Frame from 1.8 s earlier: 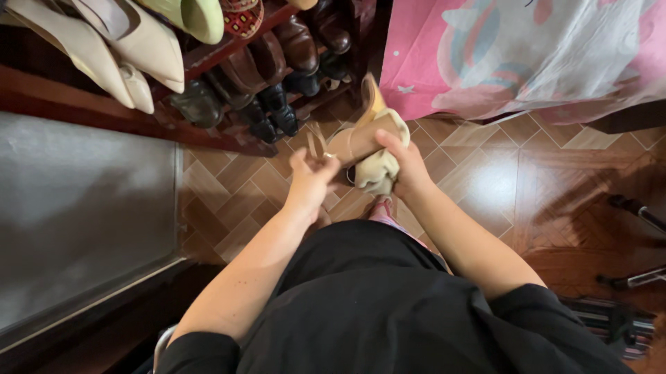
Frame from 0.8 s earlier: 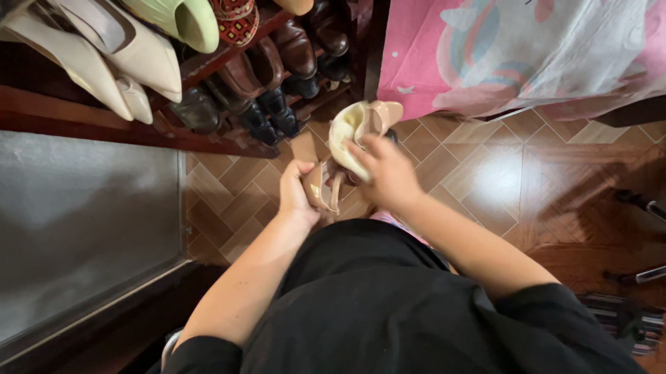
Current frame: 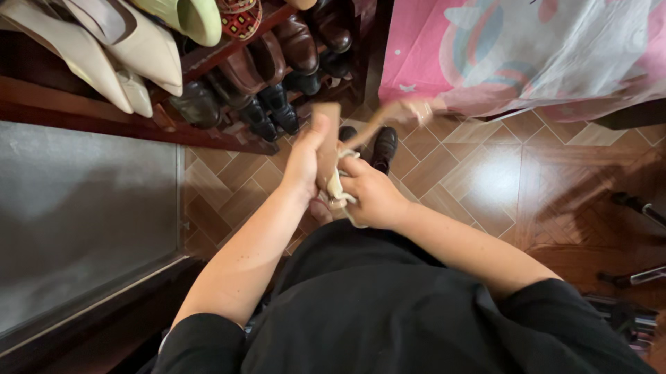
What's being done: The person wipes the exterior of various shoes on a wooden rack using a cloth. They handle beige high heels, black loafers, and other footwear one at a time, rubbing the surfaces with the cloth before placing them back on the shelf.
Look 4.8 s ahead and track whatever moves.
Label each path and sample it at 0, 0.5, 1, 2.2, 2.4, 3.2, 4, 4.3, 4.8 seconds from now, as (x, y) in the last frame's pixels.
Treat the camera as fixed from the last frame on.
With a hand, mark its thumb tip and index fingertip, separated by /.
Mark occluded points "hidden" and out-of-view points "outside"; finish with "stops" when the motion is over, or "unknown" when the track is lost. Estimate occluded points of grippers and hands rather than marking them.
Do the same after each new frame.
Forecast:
pale yellow cloth: (339, 187) (418, 118) (412, 101) (351, 96) (307, 56) (243, 34) (311, 55) (348, 70) (378, 78)
beige high-heeled sandal: (352, 141) (341, 135) (334, 130) (258, 52) outside outside outside stops
beige high-heeled sandal: hidden hidden hidden hidden hidden hidden outside outside (334, 159)
left hand: (317, 122)/(330, 130) (296, 136)/(323, 147) (291, 151)/(317, 152) (136, 63)/(214, 60) (104, 11)/outside outside outside outside (290, 246)/(283, 220)
right hand: (340, 205)/(327, 190) (424, 154)/(419, 130) (409, 134)/(406, 105) (343, 75)/(340, 58) (302, 18)/outside outside (306, 22)/(307, 11) (354, 40)/(350, 35) (382, 82)/(363, 75)

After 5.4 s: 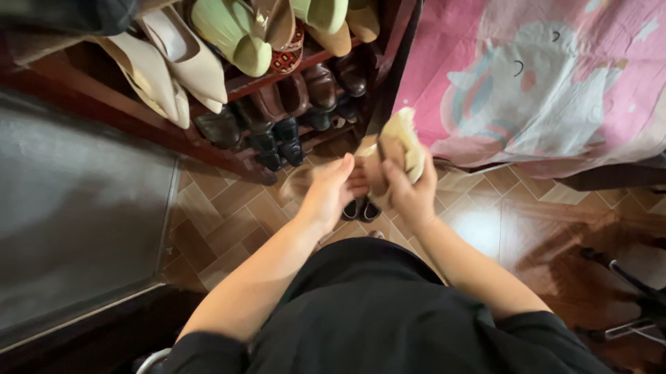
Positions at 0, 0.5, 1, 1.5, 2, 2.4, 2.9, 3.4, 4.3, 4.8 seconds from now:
pale yellow cloth: (403, 141) (367, 167) (362, 124) (366, 120) (378, 147) (360, 152) (383, 142) (396, 135) (388, 136) (354, 139)
beige high-heeled sandal: (364, 171) (361, 140) (298, 171) (302, 173) (318, 168) (310, 149) (345, 160) (355, 153) (357, 166) (357, 170)
left hand: (345, 157)/(366, 159) (296, 138)/(364, 133) (309, 142)/(359, 128) (312, 152)/(353, 136) (330, 159)/(366, 144) (339, 189)/(363, 162) (353, 169)/(350, 181) (342, 159)/(360, 159) (350, 167)/(347, 136) (343, 160)/(349, 146)
right hand: (390, 164)/(401, 142) (370, 194)/(364, 177) (368, 157)/(359, 134) (374, 150)/(367, 126) (375, 171)/(373, 146) (370, 168)/(359, 156) (377, 161)/(377, 147) (363, 174)/(391, 139) (378, 138)/(384, 109) (358, 149)/(353, 126)

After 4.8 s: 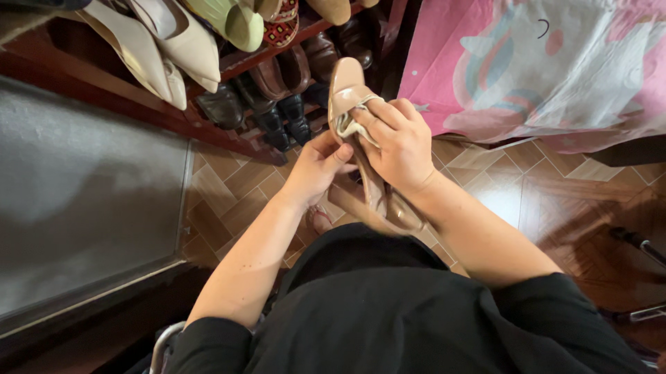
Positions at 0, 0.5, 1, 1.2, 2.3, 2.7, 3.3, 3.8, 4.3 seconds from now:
pale yellow cloth: (356, 125) (415, 166) (396, 188) (393, 201) (424, 184) (419, 171) (352, 150) (391, 164) (410, 158)
beige high-heeled sandal: (362, 156) (335, 139) (333, 119) (338, 117) (391, 150) (377, 140) (391, 146) (351, 163) (375, 154)
left hand: (347, 146)/(353, 131) (326, 141)/(326, 112) (322, 122)/(320, 97) (328, 115)/(325, 101) (365, 160)/(349, 128) (364, 147)/(346, 126) (346, 146)/(350, 142) (335, 129)/(346, 136) (376, 188)/(369, 128)
right hand: (360, 135)/(354, 110) (381, 199)/(369, 198) (378, 201)/(383, 156) (378, 179)/(382, 151) (384, 206)/(367, 196) (422, 176)/(417, 153) (368, 184)/(351, 160) (388, 160)/(392, 141) (392, 180)/(408, 151)

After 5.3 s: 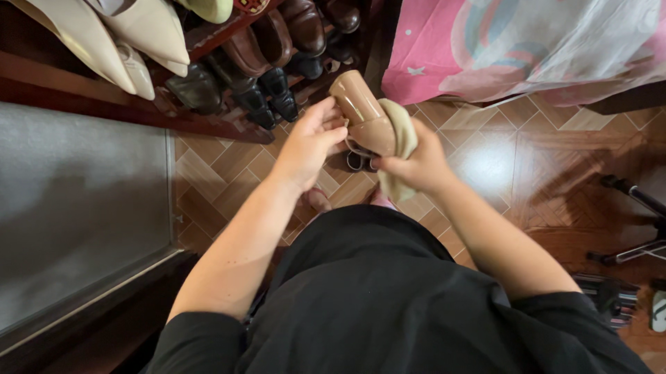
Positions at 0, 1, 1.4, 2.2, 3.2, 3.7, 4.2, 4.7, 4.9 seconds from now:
pale yellow cloth: (399, 145) (419, 95) (403, 121) (409, 189) (341, 134) (210, 37) (214, 58) (280, 75) (297, 96)
beige high-heeled sandal: (364, 116) (361, 121) (368, 127) (387, 171) (252, 53) outside outside outside outside
left hand: (345, 133)/(335, 98) (360, 152)/(338, 101) (355, 164)/(348, 106) (353, 190)/(376, 176) (270, 103)/(260, 80) outside (179, 7)/outside (261, 90)/(254, 69) (286, 112)/(281, 93)
right hand: (373, 164)/(384, 113) (414, 97)/(417, 82) (411, 152)/(409, 133) (383, 140)/(380, 135) (339, 77)/(336, 71) outside (197, 8)/(204, 10) (295, 43)/(276, 49) (320, 56)/(296, 63)

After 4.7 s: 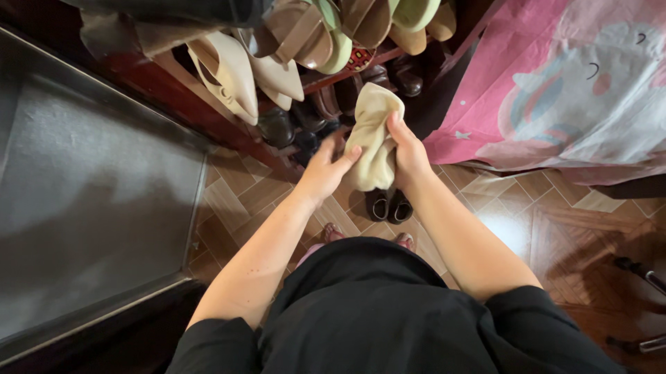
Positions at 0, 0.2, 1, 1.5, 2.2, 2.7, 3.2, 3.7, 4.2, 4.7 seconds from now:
pale yellow cloth: (373, 137) (384, 157) (432, 193) (441, 127) (391, 70) (478, 101) (466, 166) (477, 190) (469, 153) (460, 165)
black leather loafer: (182, 9) (182, 9) (182, 9) (182, 9) outside (404, 98) (429, 131) (390, 173) (401, 183) (375, 198)
left hand: (360, 149)/(350, 127) (378, 171)/(368, 151) (435, 204)/(414, 167) (381, 96)/(353, 37) (373, 146)/(325, 136) (388, 231)/(383, 230) (419, 157)/(411, 152) (359, 164)/(414, 156) (384, 183)/(436, 170) (408, 203)/(407, 190)
right hand: (396, 115)/(373, 115) (414, 129)/(386, 129) (444, 199)/(432, 165) (444, 134)/(431, 75) (396, 66)/(401, 14) (425, 145)/(493, 63) (432, 176)/(486, 146) (476, 189)/(502, 168) (464, 168)/(464, 152) (464, 168)/(465, 155)

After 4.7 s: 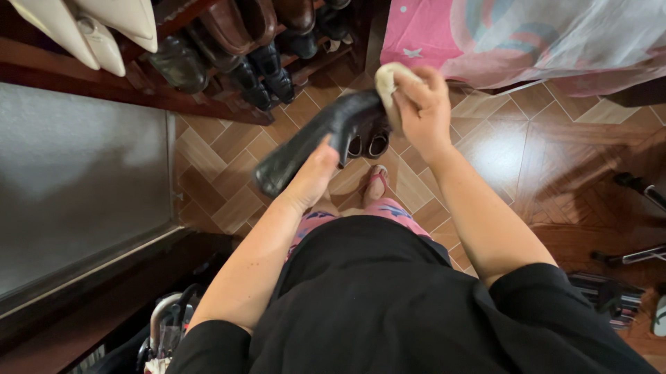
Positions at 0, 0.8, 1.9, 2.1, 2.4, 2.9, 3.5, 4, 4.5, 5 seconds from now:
pale yellow cloth: (391, 89) (297, 177) (368, 126) (406, 46) (345, 108) (357, 149) (341, 154) (371, 160) (358, 137) (400, 152)
black leather loafer: (317, 140) (348, 143) (335, 92) (355, 112) (324, 125) (333, 74) (289, 53) (305, 86) (318, 136) (359, 112)
left hand: (331, 141)/(344, 126) (370, 192)/(360, 141) (288, 99)/(339, 84) (331, 125)/(363, 103) (332, 142)/(352, 117) (254, 91)/(336, 77) (237, 59)/(279, 44) (333, 142)/(334, 125) (335, 138)/(343, 131) (315, 114)/(330, 127)
right hand: (397, 93)/(395, 76) (326, 202)/(296, 196) (383, 152)/(371, 129) (390, 77)/(401, 50) (364, 138)/(341, 123) (363, 154)/(367, 132) (347, 170)/(340, 153) (363, 141)/(368, 121) (367, 156)/(354, 143) (431, 119)/(392, 119)

